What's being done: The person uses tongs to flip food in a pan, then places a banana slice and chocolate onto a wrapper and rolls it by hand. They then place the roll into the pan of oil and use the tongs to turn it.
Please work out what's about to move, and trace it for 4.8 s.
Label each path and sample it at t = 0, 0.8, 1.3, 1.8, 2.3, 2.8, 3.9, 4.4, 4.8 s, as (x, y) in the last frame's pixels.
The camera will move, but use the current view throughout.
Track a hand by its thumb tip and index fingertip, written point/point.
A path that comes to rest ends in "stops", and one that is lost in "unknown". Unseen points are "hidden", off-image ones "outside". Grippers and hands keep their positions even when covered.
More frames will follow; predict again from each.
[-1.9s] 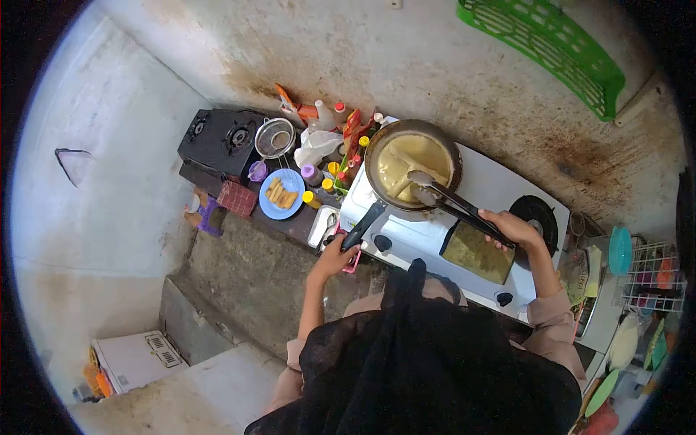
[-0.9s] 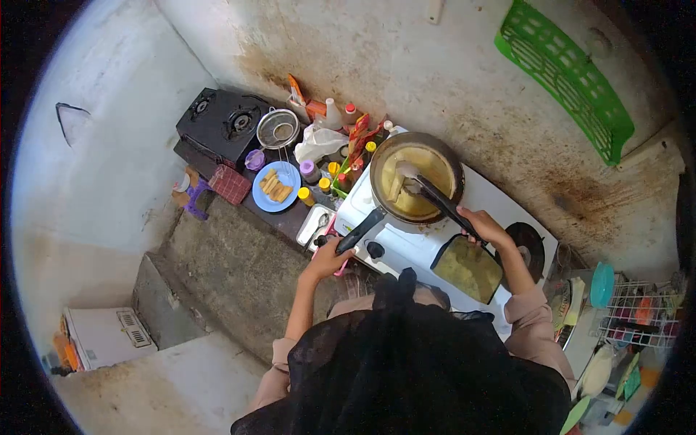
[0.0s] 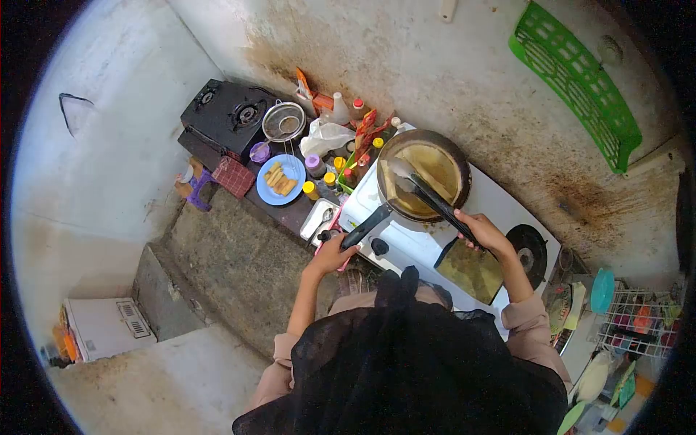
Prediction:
black and steel tongs: (433, 198) (434, 197) (429, 201) (451, 199) (469, 193) (460, 198) (451, 222) (446, 222) (431, 227)
left hand: (360, 248)/(351, 244) (358, 249)/(350, 244) (357, 251)/(349, 245) (350, 249)/(343, 231) (340, 236)/(334, 223) (295, 256)/(295, 258) (257, 308)/(256, 303) (294, 293)/(293, 288) (300, 288)/(299, 284)
right hand: (457, 212)/(462, 234) (459, 213)/(465, 238) (446, 231)/(460, 220) (465, 227)/(479, 217) (469, 218)/(489, 217) (457, 238)/(476, 235) (436, 254)/(457, 254) (425, 260)/(446, 264) (413, 263)/(431, 269)

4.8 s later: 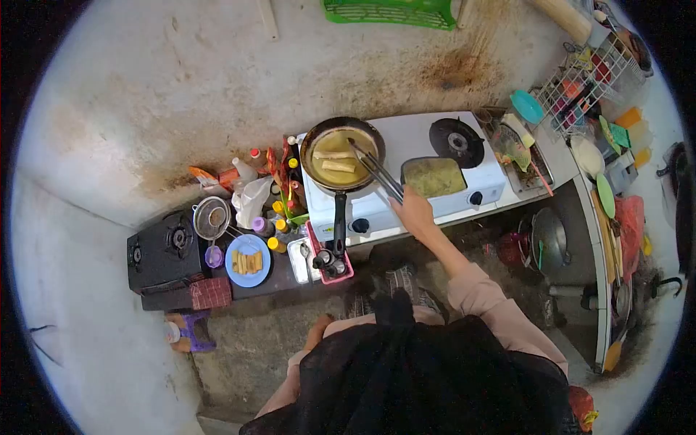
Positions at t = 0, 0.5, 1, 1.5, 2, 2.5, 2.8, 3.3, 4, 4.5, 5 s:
black and steel tongs: (378, 174) (372, 174) (432, 160) (441, 150) (419, 150) (416, 147) (420, 153) stops
left hand: (338, 317)/(334, 316) (335, 315)/(332, 314) (339, 314)/(336, 312) (351, 314)/(347, 311) (353, 313)/(349, 309) (351, 315)/(346, 309) (348, 309)/(345, 302) (372, 289)/(373, 280) (503, 283)/(499, 285) (566, 242)/(564, 243) (604, 174)/(601, 175)
right hand: (391, 199)/(405, 193) (387, 200)/(401, 188) (435, 181)/(450, 183) (439, 166)/(458, 168) (421, 168)/(439, 162) (419, 168)/(438, 162) (441, 216)/(452, 205) (456, 358)/(456, 359) (514, 333)/(513, 331) (578, 279)/(577, 279) (615, 183)/(613, 183)

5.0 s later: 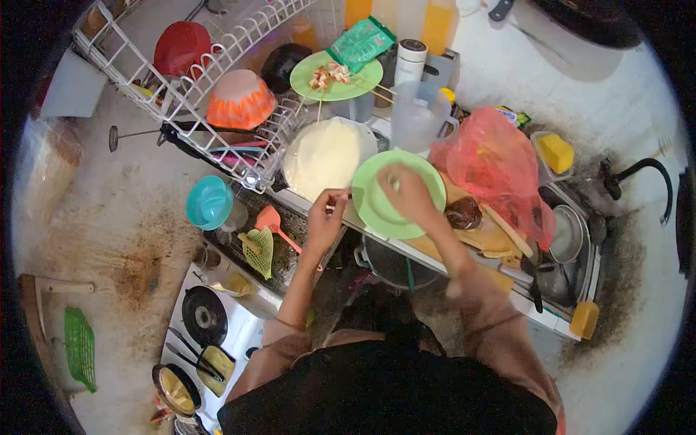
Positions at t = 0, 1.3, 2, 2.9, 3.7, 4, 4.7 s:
round spring roll wrapper: (323, 158) (398, 215) (401, 195) (395, 196) stops
banana slice: hidden hidden (477, 233) (489, 239) (397, 181) (402, 188) (396, 200)
plastic bag of chocolate: (463, 213) (463, 213) (463, 213) (463, 213) (458, 214) (457, 215) (470, 229)
left hand: (345, 194)/(346, 195) (375, 185)/(372, 189) (409, 201)/(406, 188) (486, 248)/(489, 233) (406, 191)/(396, 193) (405, 193)/(391, 192) (466, 240)/(458, 242)
right hand: (383, 181)/(384, 178) (413, 159)/(414, 154) (490, 226)/(486, 215) (493, 252)/(499, 243) (477, 226)/(482, 207) (467, 228)/(473, 193) (476, 231)/(473, 214)

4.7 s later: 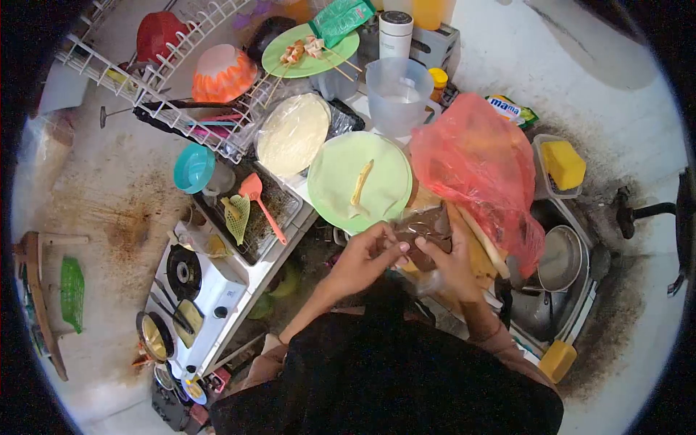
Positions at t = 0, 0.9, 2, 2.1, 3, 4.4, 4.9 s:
plastic bag of chocolate: (424, 235) (365, 187) (352, 195) (351, 194) (367, 173) (344, 161) (410, 227)
light green plate: (360, 182) (344, 182) (347, 183) (347, 183) (350, 184) (337, 179) (346, 179)
left hand: (405, 249)/(397, 248) (314, 203)/(312, 199) (318, 205)/(315, 194) (318, 205)/(315, 194) (317, 204)/(314, 195) (290, 186)/(281, 172) (387, 212)/(389, 213)
right hand: (417, 241)/(421, 220) (371, 200)/(370, 183) (364, 201)/(359, 180) (365, 199)/(360, 178) (382, 168)/(381, 163) (332, 160)/(348, 149) (407, 219)/(414, 199)

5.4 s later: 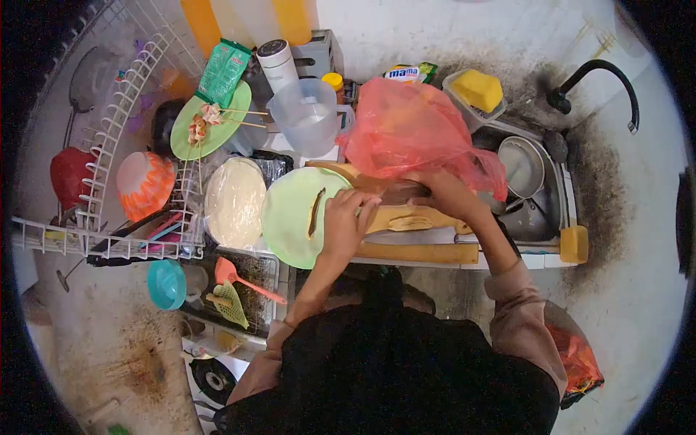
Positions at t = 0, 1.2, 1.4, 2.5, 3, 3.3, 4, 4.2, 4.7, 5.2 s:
round spring roll wrapper: (304, 215) (304, 215) (304, 215) (311, 218) (311, 232) (315, 236) (310, 232) (309, 236) (308, 241) (308, 246)
left hand: (377, 203)/(374, 199) (264, 234)/(266, 242) (277, 249)/(279, 257) (280, 200)/(277, 184) (282, 239)/(281, 235) (300, 219)/(299, 211) (294, 232)/(297, 221) (300, 233)/(298, 232) (303, 243)/(302, 239) (305, 245)/(299, 243)
right hand: (415, 203)/(403, 175) (351, 250)/(362, 249) (352, 235)/(359, 232) (322, 189)/(321, 179) (333, 235)/(327, 229) (321, 221)/(319, 212) (322, 222)/(318, 212) (321, 223)/(316, 212) (310, 235)/(312, 224) (315, 238)/(311, 229)

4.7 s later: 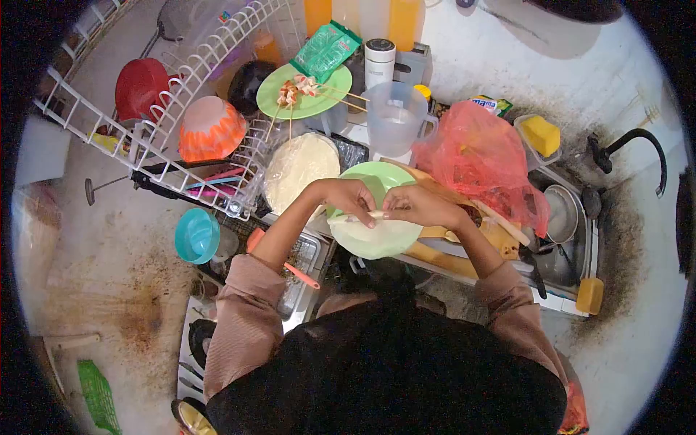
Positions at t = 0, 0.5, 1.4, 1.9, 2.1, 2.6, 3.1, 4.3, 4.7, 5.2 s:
round spring roll wrapper: (374, 228) (371, 234) (376, 236) (373, 237) (373, 239) (371, 237) (371, 234) (382, 212) (371, 217) (370, 224)
left hand: (372, 227)/(370, 224) (373, 230)/(364, 228) (373, 240)/(366, 238) (371, 238)/(366, 237) (369, 243)/(364, 239) (380, 236)/(363, 241) (377, 240)/(370, 237) (378, 207)/(376, 198) (363, 196)/(363, 206) (353, 201)/(352, 211)
right hand: (386, 220)/(387, 212) (386, 226)/(382, 218) (388, 238)/(382, 226) (383, 243)/(382, 235) (380, 239)/(381, 237) (386, 240)/(384, 226) (388, 234)/(387, 223) (385, 212)/(381, 212) (371, 216)/(371, 216) (370, 224)/(370, 223)

